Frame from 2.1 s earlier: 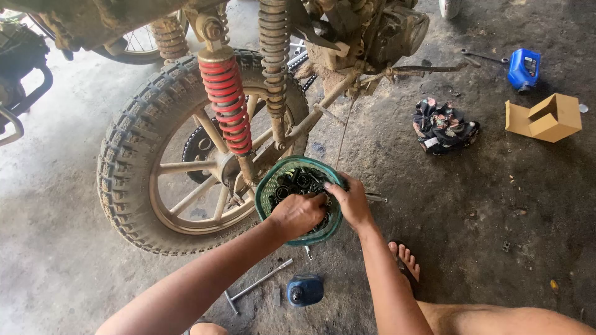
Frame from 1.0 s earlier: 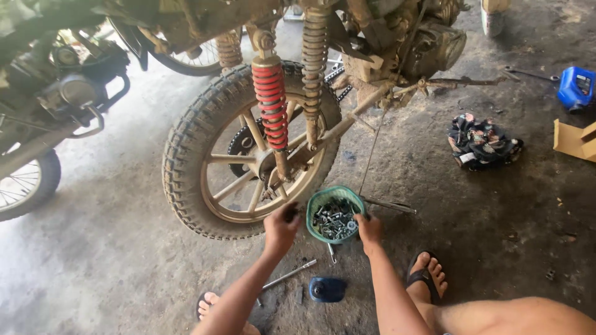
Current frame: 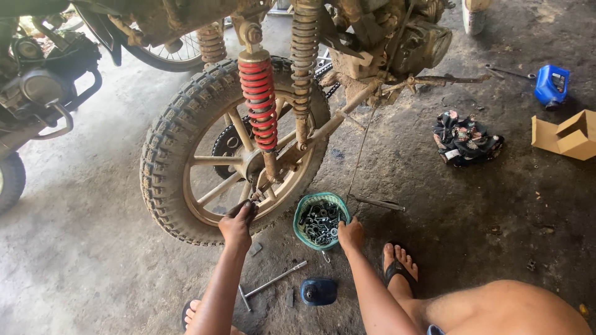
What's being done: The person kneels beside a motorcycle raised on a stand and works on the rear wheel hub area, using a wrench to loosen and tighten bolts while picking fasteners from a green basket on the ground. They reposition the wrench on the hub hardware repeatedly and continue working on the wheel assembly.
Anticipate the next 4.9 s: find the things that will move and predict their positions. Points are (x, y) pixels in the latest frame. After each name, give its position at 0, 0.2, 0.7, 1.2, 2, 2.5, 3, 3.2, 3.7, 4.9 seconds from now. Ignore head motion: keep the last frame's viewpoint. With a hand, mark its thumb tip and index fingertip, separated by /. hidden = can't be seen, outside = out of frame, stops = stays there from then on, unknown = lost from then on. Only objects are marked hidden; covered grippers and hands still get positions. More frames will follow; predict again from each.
right hand: (342, 221)/(355, 216) (342, 221)/(355, 217) (343, 221)/(350, 220) (344, 222)/(350, 220) (343, 221)/(349, 220) (343, 221)/(350, 219) (343, 221)/(349, 219) (343, 221)/(349, 219) (343, 221)/(351, 219) (330, 205)/(337, 195)

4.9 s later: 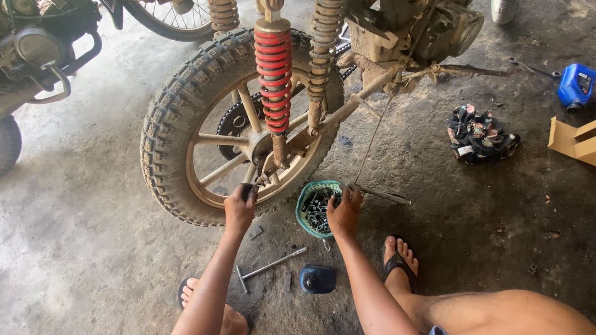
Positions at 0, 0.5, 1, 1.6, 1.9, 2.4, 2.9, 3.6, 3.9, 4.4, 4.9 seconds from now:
right hand: (334, 196)/(342, 186) (328, 198)/(336, 188) (327, 198)/(333, 193) (326, 199)/(329, 193) (306, 200)/(309, 195) (282, 205)/(286, 201) stops

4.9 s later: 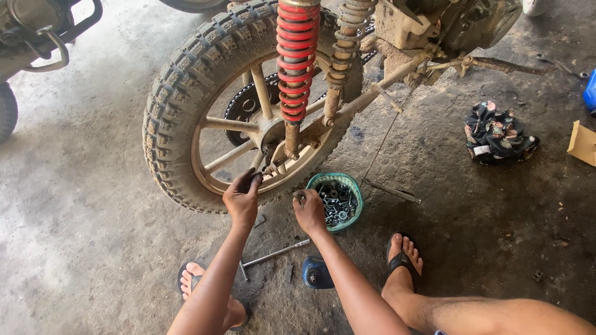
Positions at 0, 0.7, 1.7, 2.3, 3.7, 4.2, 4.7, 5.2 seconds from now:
left hand: (260, 178)/(256, 171) (261, 178)/(258, 172) (260, 176)/(260, 173) (260, 176)/(261, 171) (264, 170)/(256, 161) (265, 174)/(258, 160) (262, 174)/(254, 152) (258, 173)/(257, 156)
right hand: (294, 198)/(296, 195) (294, 199)/(296, 197) (293, 199)/(296, 198) (294, 199)/(296, 198) (291, 200)/(293, 197) (288, 200)/(290, 198) (287, 200)/(290, 199) (268, 198)/(264, 196)

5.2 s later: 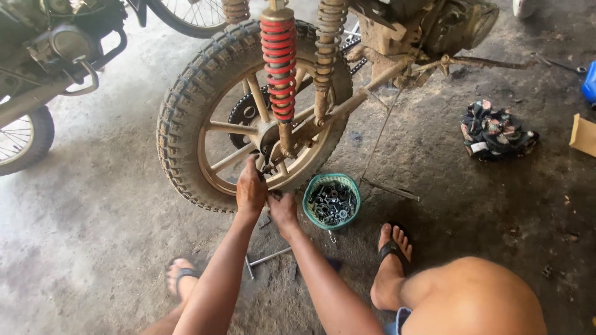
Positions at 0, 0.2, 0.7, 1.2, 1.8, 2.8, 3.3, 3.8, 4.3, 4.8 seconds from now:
T-handle socket wrench: (277, 254) (277, 254) (277, 254) (277, 254) (277, 254) (252, 235) (234, 216) (235, 219) (233, 217) (231, 216)
left hand: (256, 173)/(255, 157) (258, 174)/(258, 155) (267, 187)/(258, 160) (260, 182)/(253, 163) (257, 185)/(261, 178) (264, 239)/(261, 240) (236, 222)/(235, 221) (242, 223)/(242, 223) (242, 220)/(241, 221) (243, 218)/(242, 219)
right hand: (267, 197)/(263, 196) (267, 193)/(264, 192) (271, 182)/(271, 180) stops

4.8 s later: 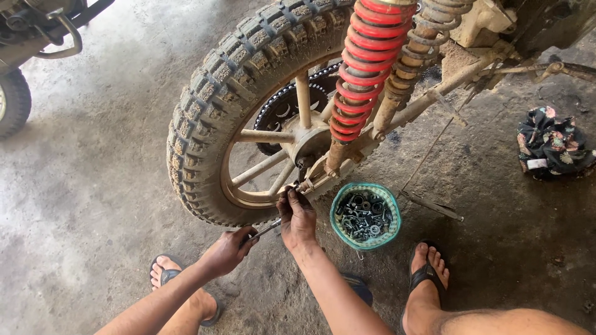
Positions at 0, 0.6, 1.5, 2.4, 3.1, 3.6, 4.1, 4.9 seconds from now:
T-handle socket wrench: (246, 241) (247, 227) (255, 223) stops
left hand: (257, 239)/(255, 237) (247, 234)/(246, 228) (260, 219)/(264, 227) (256, 222)/(257, 220) (247, 225)/(247, 227) (247, 228)/(245, 231) (241, 227)/(242, 232) (241, 232)/(242, 233)
right hand: (291, 194)/(290, 190) (295, 192)/(288, 189) (296, 191)/(291, 190) (280, 199)/(275, 200) (284, 193)/(276, 192) (283, 195)/(281, 196) (286, 193)/(282, 194) (287, 191)/(281, 191)

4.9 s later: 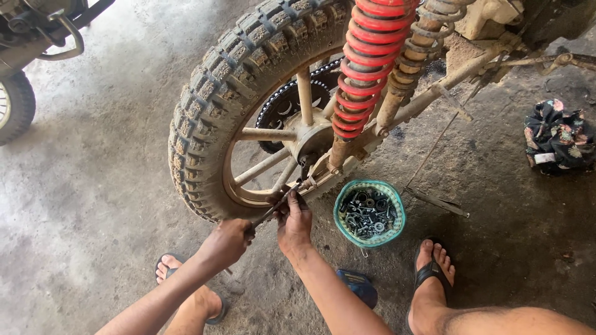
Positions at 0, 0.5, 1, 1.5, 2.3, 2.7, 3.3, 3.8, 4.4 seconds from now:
left hand: (243, 233)/(245, 233) (239, 232)/(242, 234) (216, 232)/(221, 237) (225, 250)/(230, 229) (226, 252)/(245, 251) (223, 247)/(247, 259) (229, 257)/(246, 243) (225, 253)/(245, 242) (227, 255)/(226, 239)
right hand: (289, 191)/(284, 191) (288, 193)/(284, 191) (289, 193)/(284, 193) (280, 197)/(275, 200) (280, 200)/(272, 206) (281, 198)/(273, 202) (283, 195)/(274, 201) (285, 196)/(275, 199) (288, 195)/(276, 197)

